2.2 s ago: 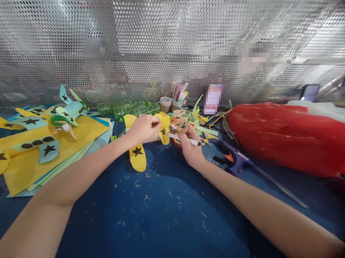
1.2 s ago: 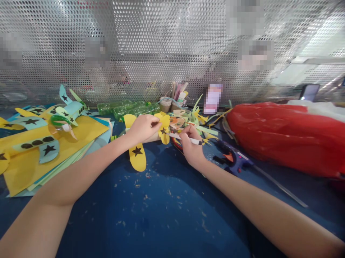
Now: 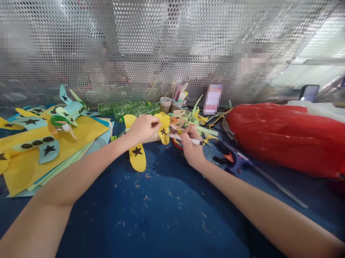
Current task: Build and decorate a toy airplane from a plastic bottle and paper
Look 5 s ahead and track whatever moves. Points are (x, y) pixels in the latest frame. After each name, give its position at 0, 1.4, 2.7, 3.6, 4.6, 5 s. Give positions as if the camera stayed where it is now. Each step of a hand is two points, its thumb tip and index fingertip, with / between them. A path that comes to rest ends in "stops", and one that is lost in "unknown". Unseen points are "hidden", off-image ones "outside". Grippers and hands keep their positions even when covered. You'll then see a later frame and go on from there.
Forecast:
bottle airplane with yellow paper wings: (147, 137) (147, 137) (147, 137) (148, 137) (142, 132) (141, 136)
left hand: (159, 124)/(154, 131) (159, 124)/(154, 131) (160, 124)/(154, 131) (159, 123)/(157, 127) (149, 125)/(147, 124) (151, 135)/(150, 125)
right hand: (182, 134)/(186, 138) (180, 133)/(184, 136) (180, 133)/(184, 136) (189, 128)/(190, 134) (186, 122)/(185, 128) (186, 123)/(184, 129)

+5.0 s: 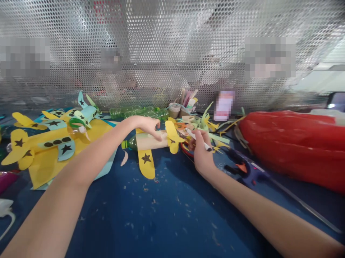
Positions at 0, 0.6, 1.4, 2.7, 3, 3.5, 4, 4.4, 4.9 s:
bottle airplane with yellow paper wings: (149, 140) (149, 141) (155, 136) (159, 136) stops
white marker with black end: (199, 140) (199, 140) (201, 141) (173, 153) (168, 140) (168, 139) (166, 140) (164, 140) (166, 143)
left hand: (160, 140)/(159, 129) (162, 143)/(165, 135) (155, 126)/(151, 114) (145, 144)/(144, 131) stops
right hand: (196, 129)/(194, 135) (197, 128)/(193, 135) (197, 129)/(190, 133) (165, 151)/(162, 149) (161, 136)/(166, 138) (161, 135)/(165, 139) (159, 136)/(164, 139) (156, 137)/(161, 140) (158, 139)/(163, 142)

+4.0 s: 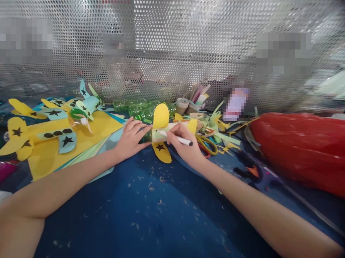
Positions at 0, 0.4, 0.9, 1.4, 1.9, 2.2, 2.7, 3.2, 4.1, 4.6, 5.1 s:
white marker with black end: (176, 138) (173, 138) (175, 141) (178, 139) (178, 137) (181, 136) (186, 132) (183, 133) (181, 137) (185, 134) (184, 133)
right hand: (168, 133)/(172, 137) (165, 135)/(170, 138) (167, 136)/(172, 140) (172, 134)/(177, 138) (170, 132)/(175, 137) (173, 128)/(177, 135) (178, 125)/(185, 130) (176, 128)/(183, 132) (174, 133)/(180, 136) (180, 129)/(185, 132) (177, 128)/(184, 132)

